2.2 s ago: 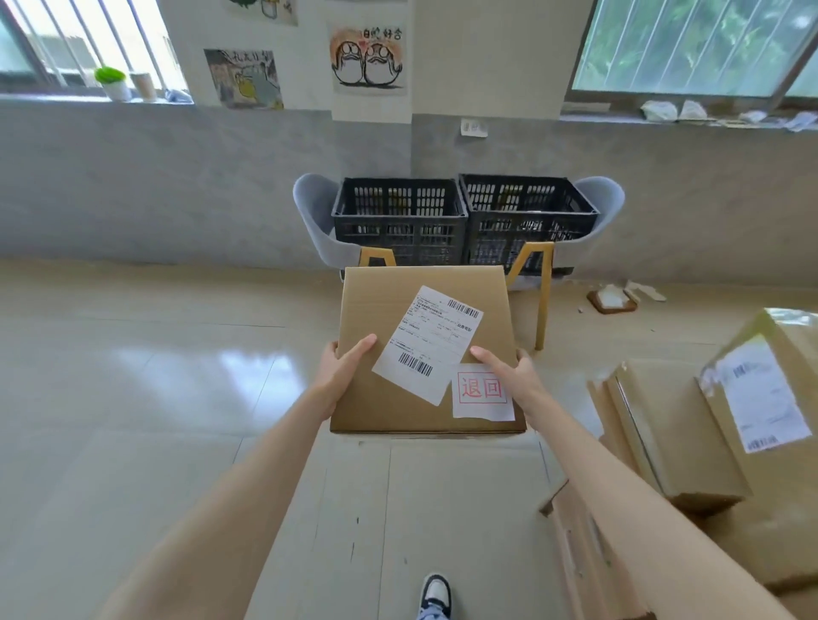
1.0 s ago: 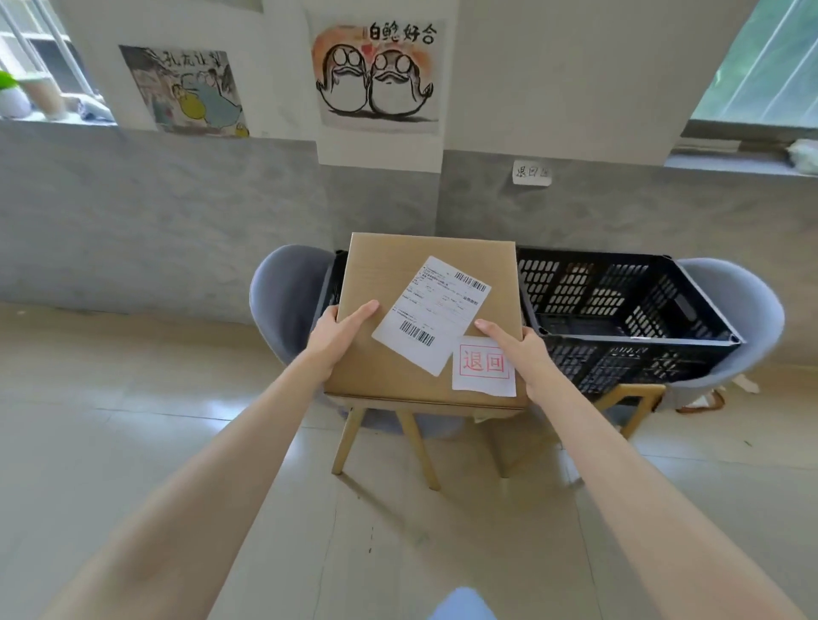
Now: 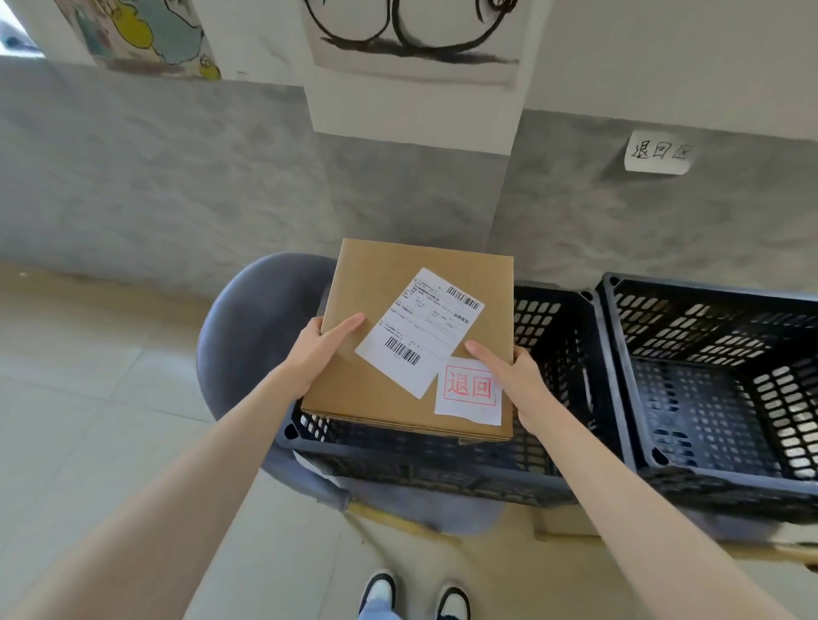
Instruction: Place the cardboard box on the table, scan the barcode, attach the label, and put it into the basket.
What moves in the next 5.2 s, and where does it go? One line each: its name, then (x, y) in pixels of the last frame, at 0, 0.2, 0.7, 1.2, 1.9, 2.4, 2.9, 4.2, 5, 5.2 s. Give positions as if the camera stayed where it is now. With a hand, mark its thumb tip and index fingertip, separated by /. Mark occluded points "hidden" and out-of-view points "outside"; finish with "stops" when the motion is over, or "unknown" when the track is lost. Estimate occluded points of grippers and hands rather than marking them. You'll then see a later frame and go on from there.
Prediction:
plain cardboard box with return sticker: (415, 337) (408, 354) (401, 364) (400, 376) (401, 387) (404, 376) (421, 399) hidden hidden hidden
left hand: (361, 315)/(338, 323) (362, 331)/(342, 340) (363, 348)/(344, 354) (370, 356)/(340, 363) (364, 372)/(346, 364) (387, 344)/(368, 325) (472, 293)/(455, 267) unknown
right hand: (466, 349)/(493, 344) (452, 363)/(478, 361) (437, 372)/(457, 374) (432, 381)/(451, 386) (426, 395)/(449, 396) (433, 372)/(461, 355) (529, 323)/(565, 297) unknown

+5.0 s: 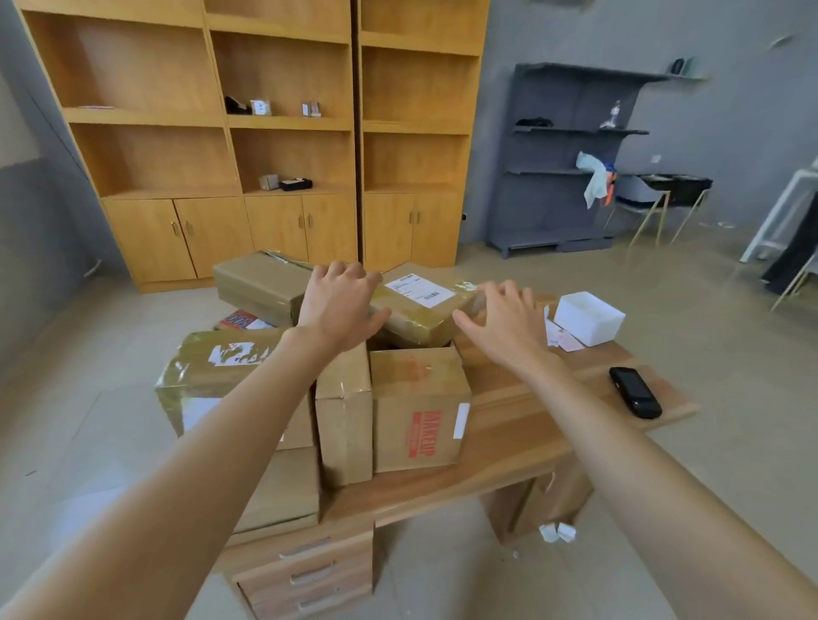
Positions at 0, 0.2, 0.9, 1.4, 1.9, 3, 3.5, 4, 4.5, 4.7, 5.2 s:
yellow-taped cardboard box: (419, 303) (419, 303) (419, 303) (423, 301) (425, 301) (533, 350) (517, 357) stops
left hand: (391, 304)/(378, 272) (422, 281)/(409, 254) (420, 282)/(398, 270) (402, 296)/(363, 305) (408, 299)/(373, 312) (516, 343)/(479, 345) (503, 353)/(467, 355) (509, 347)/(468, 345) (519, 361)/(478, 359) (522, 361)/(479, 358) (521, 370)/(480, 365)
right hand: (455, 307)/(481, 288) (470, 285)/(490, 268) (458, 276)/(465, 262) (441, 282)/(441, 269) (442, 280)/(444, 279) (560, 337)/(565, 336) (543, 348)/(551, 347) (573, 351)/(582, 345) (613, 376)/(620, 363) (623, 387)/(634, 369) (619, 400)/(647, 387)

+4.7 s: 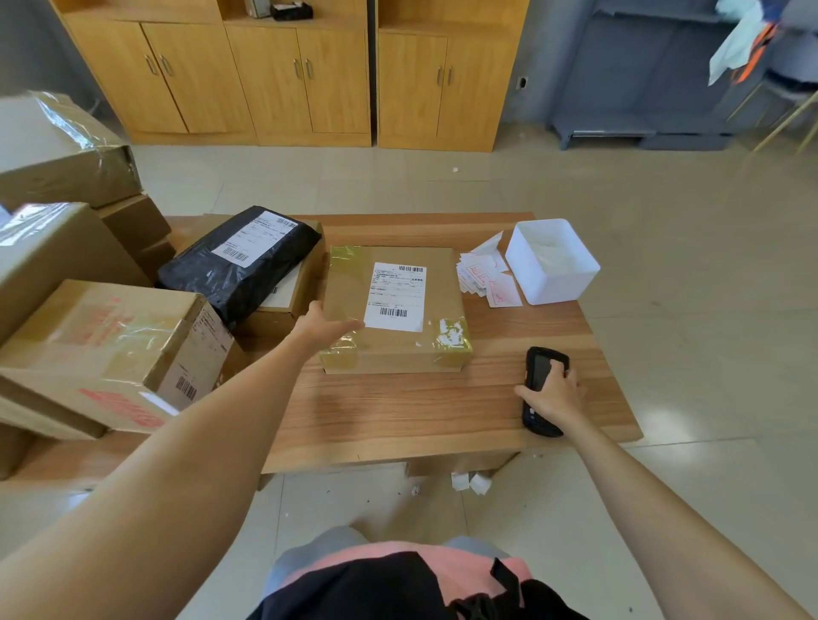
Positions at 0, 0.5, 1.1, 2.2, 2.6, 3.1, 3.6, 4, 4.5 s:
black handheld barcode scanner: (544, 391) (545, 390) (475, 309) (407, 358) (468, 333) (527, 374) (525, 386) (526, 391) (531, 394)
right hand: (515, 386)/(555, 361) (516, 397)/(574, 386) (468, 309)/(461, 311) (388, 369)/(400, 356) (445, 347)/(473, 330) (507, 389)/(542, 363) (506, 407)/(541, 376) (509, 416)/(549, 385) (509, 405)/(551, 366)

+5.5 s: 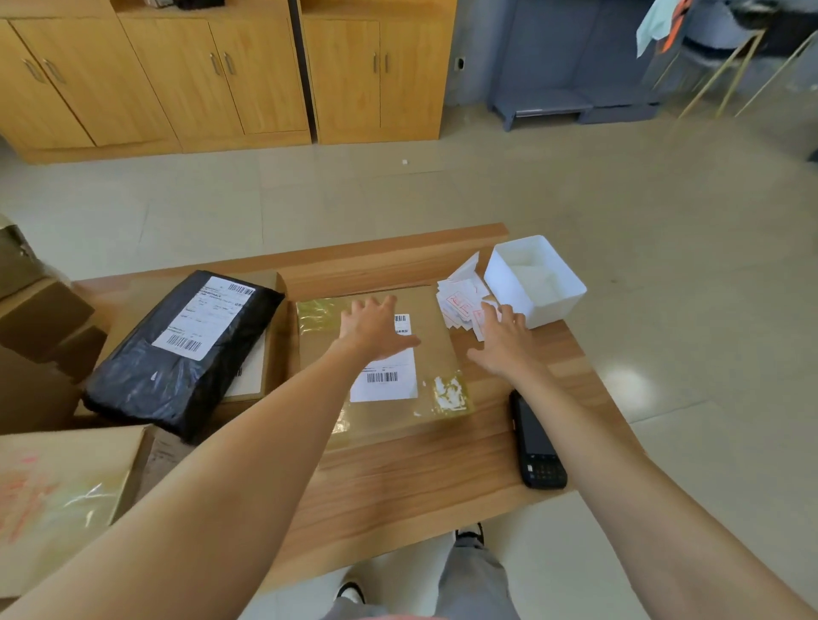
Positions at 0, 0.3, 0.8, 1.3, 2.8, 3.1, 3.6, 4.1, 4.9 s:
white label with red characters: (484, 325) (484, 325) (483, 321) (477, 327) (478, 278) (472, 269) stops
left hand: (420, 339)/(391, 296) (456, 316)/(423, 284) (454, 306)/(421, 287) (451, 302)/(419, 280) (470, 254)/(459, 254) (467, 245)/(457, 246) (454, 245)/(460, 248) (469, 234)/(465, 242) (464, 254)/(460, 250)
right hand: (471, 348)/(486, 301) (494, 330)/(495, 288) (491, 333)/(484, 308) (494, 329)/(481, 307) (490, 235)/(489, 213) (479, 208)/(478, 243) (478, 249)/(473, 246) (477, 251)/(476, 250) (473, 244)/(471, 250)

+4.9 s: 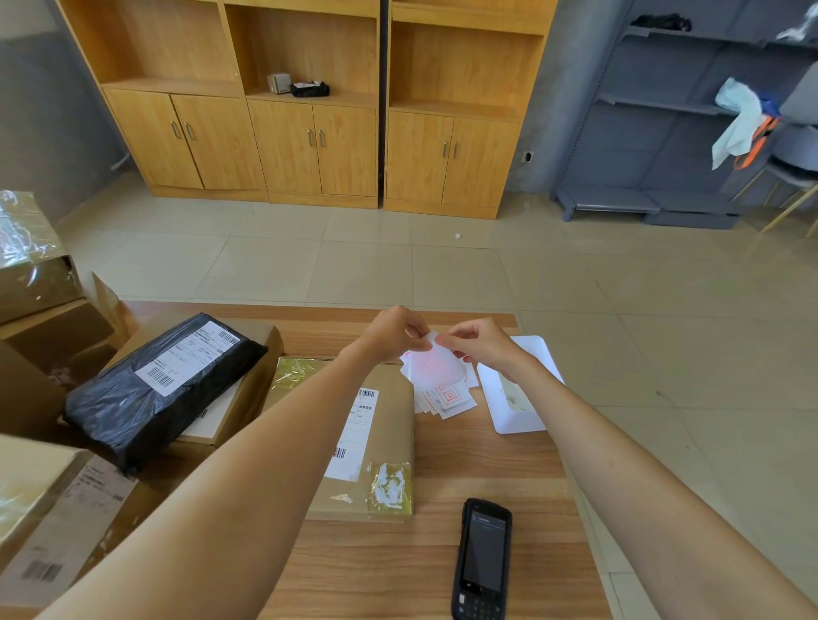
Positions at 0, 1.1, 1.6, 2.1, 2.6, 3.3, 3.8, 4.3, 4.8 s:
white label with red characters: (432, 362) (435, 330) (437, 330) (431, 336) (435, 355) (437, 357) (426, 355) (415, 348) (387, 345)
translucent label backing paper: hidden hidden hidden hidden hidden (465, 384) (462, 379) (460, 359) (492, 338)
left hand: (427, 346)/(426, 341) (409, 337)/(420, 331) (401, 324)/(413, 318) (416, 349)/(418, 313) (419, 358)/(424, 335) (419, 353)/(415, 341) (407, 351)/(402, 337) (397, 344)/(394, 335) (362, 339)/(371, 337)
right hand: (435, 339)/(437, 343) (446, 359)/(450, 330) (447, 350)/(452, 331) (449, 345)/(458, 328) (445, 361)/(436, 355) (447, 365)/(441, 354) (439, 362)/(440, 353) (435, 338)/(439, 339) (485, 323)/(490, 325)

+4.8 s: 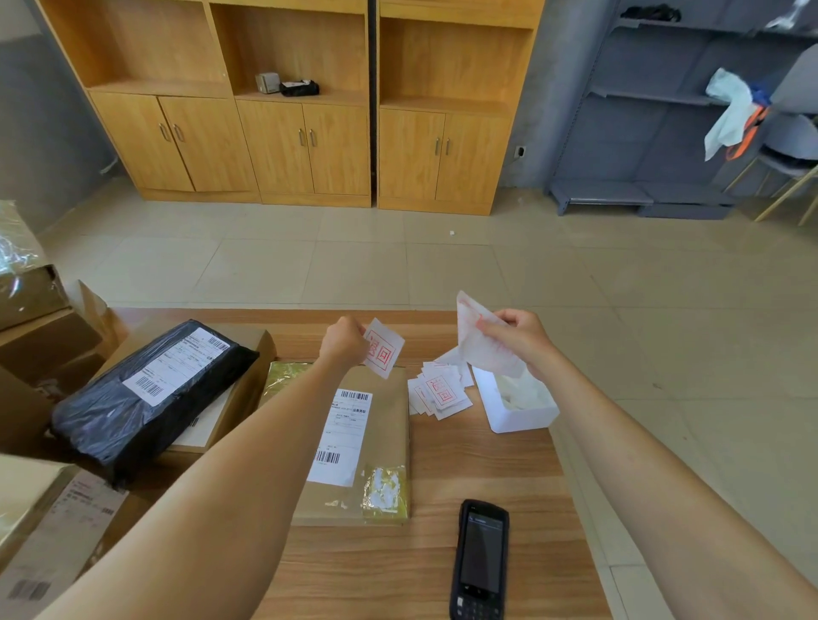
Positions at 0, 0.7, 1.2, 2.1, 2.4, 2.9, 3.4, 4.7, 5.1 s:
white label with red characters: (380, 348) (452, 364) (440, 356) (361, 436) (373, 464) (378, 480) stops
translucent label backing paper: (484, 339) (529, 377) (523, 379) (512, 385) stops
left hand: (353, 342)/(363, 340) (432, 367)/(435, 364) (422, 351)/(421, 353) (338, 434)/(336, 433) (346, 463)/(345, 464) (351, 476)/(349, 480) (356, 481)/(347, 478) (349, 485)/(352, 444) (286, 445)/(264, 416)
right hand: (478, 323)/(482, 325) (546, 364)/(541, 360) (481, 347)/(482, 345) (384, 437)/(384, 430) (396, 460)/(396, 453) (405, 468)/(405, 462) (400, 466)/(403, 465) (393, 496)/(406, 446) (395, 439)/(419, 422)

